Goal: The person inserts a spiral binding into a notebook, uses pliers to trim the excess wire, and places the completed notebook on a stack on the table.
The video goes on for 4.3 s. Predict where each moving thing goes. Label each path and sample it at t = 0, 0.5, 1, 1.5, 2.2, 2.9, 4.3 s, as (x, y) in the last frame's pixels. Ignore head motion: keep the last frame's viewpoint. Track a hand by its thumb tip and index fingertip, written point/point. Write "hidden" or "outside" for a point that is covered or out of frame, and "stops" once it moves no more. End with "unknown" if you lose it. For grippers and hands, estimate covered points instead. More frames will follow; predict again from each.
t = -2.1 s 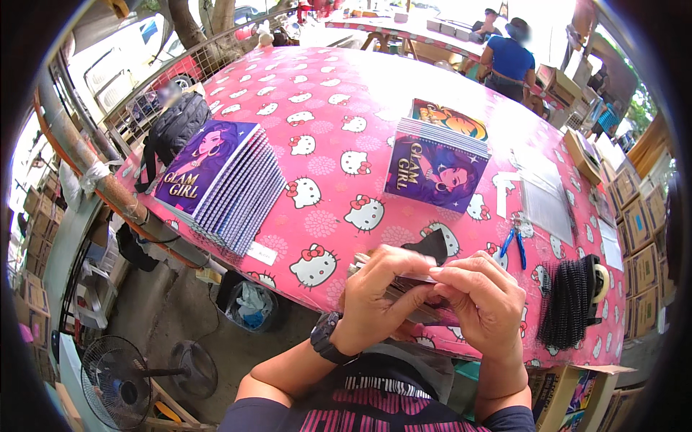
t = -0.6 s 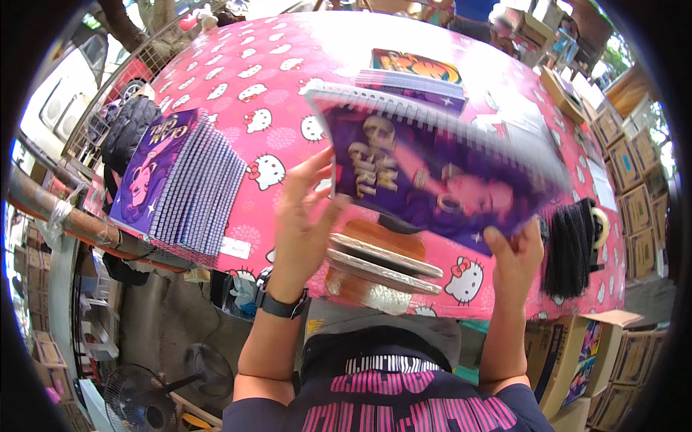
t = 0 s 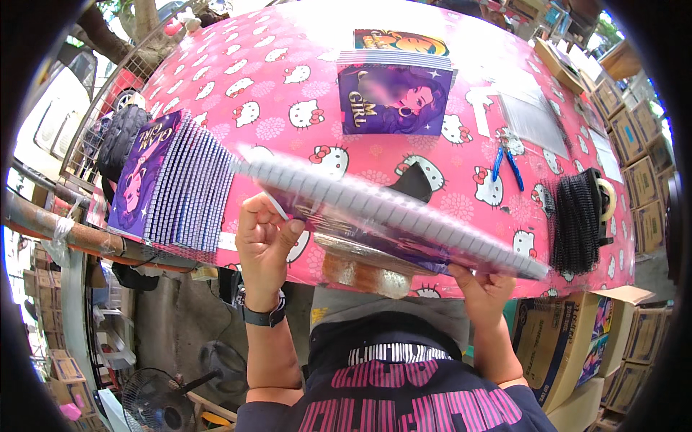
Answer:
purple Glam Girl notebook: (384, 221) (363, 249) (367, 251) (364, 246) stops
black curved rubber pad: (411, 185) (411, 185) (411, 185) (411, 185) (411, 185) (411, 185) (464, 233)
black spiral binding coil: hidden hidden (553, 220) (552, 224) (493, 253) (478, 290) (482, 281)
left hand: (298, 218)/(274, 195) (282, 231)/(276, 187) (277, 211)/(289, 197) (261, 199)/(234, 168) (428, 259)/(438, 250) (455, 277)/(449, 260) (401, 260)/(401, 219)
right hand: (449, 269)/(466, 249) (443, 291)/(463, 222) (543, 211)/(553, 207) (555, 203)/(551, 188) (473, 256)/(473, 241) (448, 243)/(437, 206) (500, 259)/(447, 235)

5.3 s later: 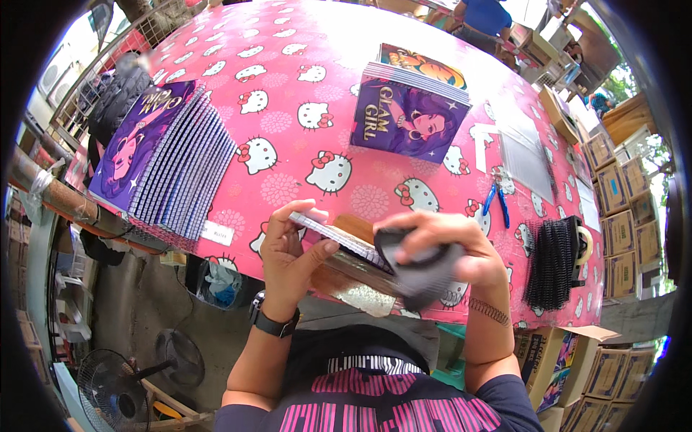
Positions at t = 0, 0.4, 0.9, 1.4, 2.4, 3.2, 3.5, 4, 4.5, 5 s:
purple Glam Girl notebook: (362, 255) (367, 258) (374, 261) (392, 265) (384, 232) (131, 126) (139, 138) stops
purple Glam Girl notebook: (407, 121) (407, 121) (407, 121) (407, 121) (407, 121) (411, 128) (427, 131) (390, 249) (345, 248) (333, 245)
black curved rubber pad: (419, 267) (408, 260) (370, 223) (393, 209) hidden (385, 203) stops
black spiral binding coil: (449, 297) (431, 284) (404, 270) (402, 260) (393, 201) (160, 118) (161, 151) (161, 151) hidden hidden
left hand: (336, 245)/(309, 200) (319, 236)/(305, 203) (316, 230)/(309, 202) (330, 230)/(324, 207) (307, 223)/(298, 198) (122, 167)/(125, 157) (107, 179)/(110, 175) (312, 250)/(312, 216) (305, 248)/(281, 195) (290, 208)/(293, 211)
right hand: (448, 273)/(410, 259) (456, 267)/(391, 249) (390, 230)/(364, 222) (402, 219)/(405, 187) (486, 253)/(524, 175) (436, 145)/(447, 143) (454, 148)/(457, 152) (453, 267)/(467, 255) (386, 292)/(422, 242) (516, 250)/(528, 242)

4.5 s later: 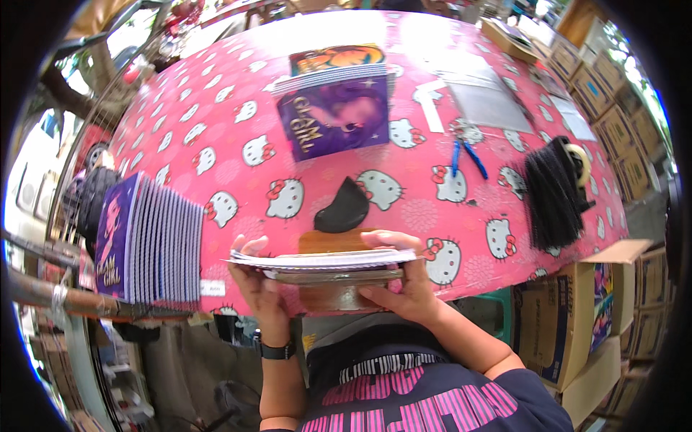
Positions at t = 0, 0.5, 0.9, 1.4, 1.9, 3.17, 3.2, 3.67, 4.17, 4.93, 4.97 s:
black curved rubber pad: (343, 208) (343, 208) (343, 208) (343, 208) (343, 208) (346, 209) (347, 211) (396, 208) (404, 241) (356, 261) (350, 245)
black spiral binding coil: hidden (523, 198) (521, 203) (450, 246) (442, 254) (448, 290) (449, 288) (445, 284) (441, 291) (417, 283) (410, 279)
left hand: (266, 281)/(240, 239) (245, 250)/(251, 251) (251, 251)/(241, 215) (414, 264)/(399, 233) (411, 257)/(403, 230) (405, 274)/(399, 268) (407, 274)/(401, 268) (383, 281)/(362, 239) (369, 281)/(350, 237) (347, 269)/(318, 229) (346, 269)/(319, 229)
right hand: (362, 296)/(378, 237) (510, 196)/(519, 183) (524, 176)/(525, 163) (449, 255)/(433, 237) (427, 260)/(420, 248) (358, 229)/(347, 197) (361, 231)/(350, 199) (413, 226)/(380, 211) (426, 283)/(397, 246) (390, 275)/(362, 239) (376, 261)/(360, 230)

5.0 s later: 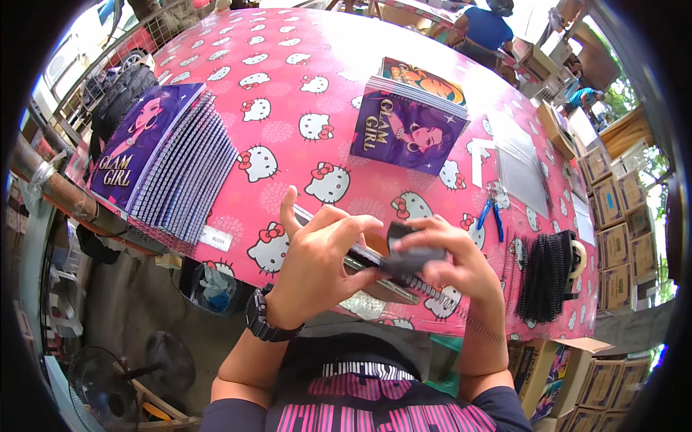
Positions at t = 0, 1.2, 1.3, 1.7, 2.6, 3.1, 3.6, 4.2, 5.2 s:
purple Glam Girl notebook: (365, 257) (366, 256) (364, 258) (376, 259) (432, 297) (435, 293) (79, 147) (180, 124) (180, 124)
purple Glam Girl notebook: (408, 133) (408, 133) (408, 133) (408, 133) (408, 133) (408, 133) (408, 133) (408, 133) (474, 191)
black curved rubber pad: (412, 252) (371, 206) (381, 222) (367, 206) (396, 217) stops
black spiral binding coil: (443, 299) (398, 264) (394, 266) (388, 258) (458, 304) (440, 273) (86, 96) hidden hidden
left hand: (383, 272)/(380, 225) (312, 215)/(311, 191) (312, 214)/(311, 190) (313, 217)/(314, 194) (435, 308)/(435, 291) (427, 283)/(431, 253) unknown
right hand: (423, 274)/(409, 241) (377, 224)/(367, 211) (380, 229)/(362, 215) (373, 227)/(353, 210) (439, 313)/(457, 287) (453, 300)/(474, 258) (467, 216)/(470, 190) (440, 220)/(440, 210) (454, 270)/(479, 244)

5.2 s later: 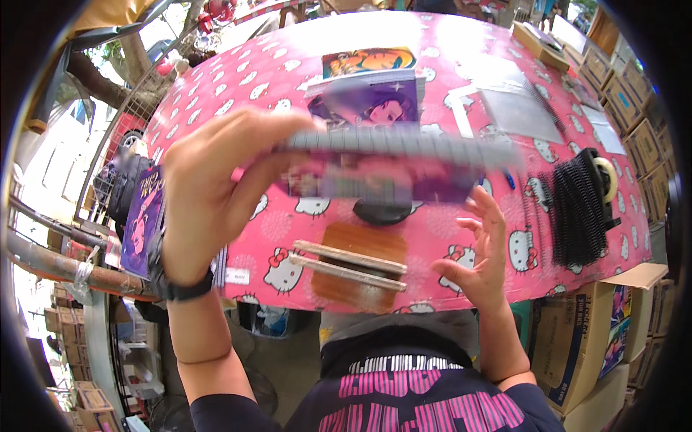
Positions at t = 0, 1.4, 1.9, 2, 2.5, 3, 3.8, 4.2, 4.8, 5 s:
purple Glam Girl notebook: (384, 167) (347, 267) (345, 261) (344, 260) (345, 263) (343, 264) (342, 266) (337, 262) (350, 262) (358, 263)
black curved rubber pad: (383, 211) (383, 211) (383, 211) (383, 211) (383, 211) (384, 204) (418, 224) (441, 297) (389, 236) (376, 231)
black spiral binding coil: hidden (536, 213) (454, 268) (450, 273) (442, 289) (455, 302) (470, 295) (418, 300) (439, 295) (407, 280)
left hand: (292, 153)/(310, 120) (443, 292)/(435, 258) (427, 288)/(427, 261) (419, 290)/(421, 265) (405, 289)/(413, 277) (426, 296)/(421, 280) (421, 302)/(415, 277) (392, 290)/(389, 240) (373, 278)/(354, 220) (367, 274)/(334, 212)
right hand: (438, 245)/(460, 208) (524, 211)/(528, 198) (459, 278)/(447, 253) (453, 279)/(442, 260) (448, 291)/(436, 276) (382, 231)/(392, 181) (427, 238)/(417, 220) (453, 297)/(427, 271) (430, 272)/(403, 250) (406, 260)/(391, 236)

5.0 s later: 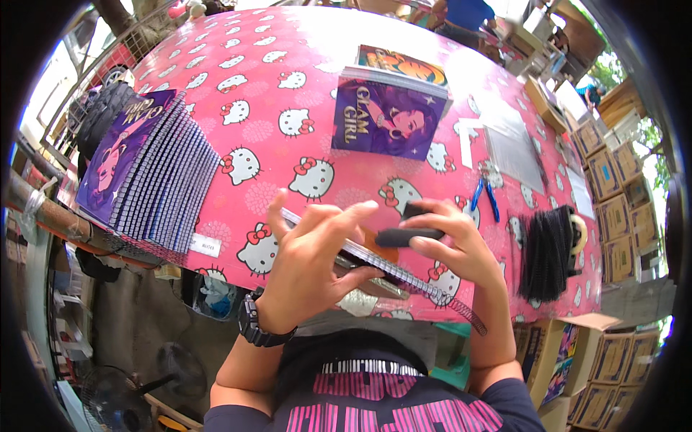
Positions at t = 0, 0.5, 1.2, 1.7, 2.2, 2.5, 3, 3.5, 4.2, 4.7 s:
purple Glam Girl notebook: (362, 259) (361, 253) (372, 248) (377, 254) (398, 251) (403, 248) (396, 245) (120, 148) stops
purple Glam Girl notebook: (387, 119) (387, 119) (387, 119) (387, 119) (387, 119) (387, 119) (387, 119) (387, 119) (428, 126) (412, 241)
black curved rubber pad: (409, 230) (388, 227) (366, 217) (379, 219) (376, 205) stops
black spiral binding coil: (422, 285) (422, 283) (399, 256) (393, 251) (422, 248) (421, 244) (421, 238) (146, 144) (142, 154) (142, 154)
left hand: (371, 272)/(367, 200) (316, 231)/(287, 190) (312, 222)/(295, 185) (328, 238)/(320, 208) (355, 254)/(342, 234) (340, 253)/(330, 238) (341, 242)/(331, 228) (73, 186)/(67, 182) (98, 197)/(61, 187) (319, 240)/(325, 227)
right hand: (425, 265)/(404, 239) (429, 251)/(391, 236) (387, 225)/(360, 209) (396, 232)/(397, 196) (335, 260)/(338, 239) (328, 258)/(333, 239) (339, 259)/(332, 231) (430, 145)/(439, 134) (465, 146)/(477, 146) (456, 250)/(473, 228)

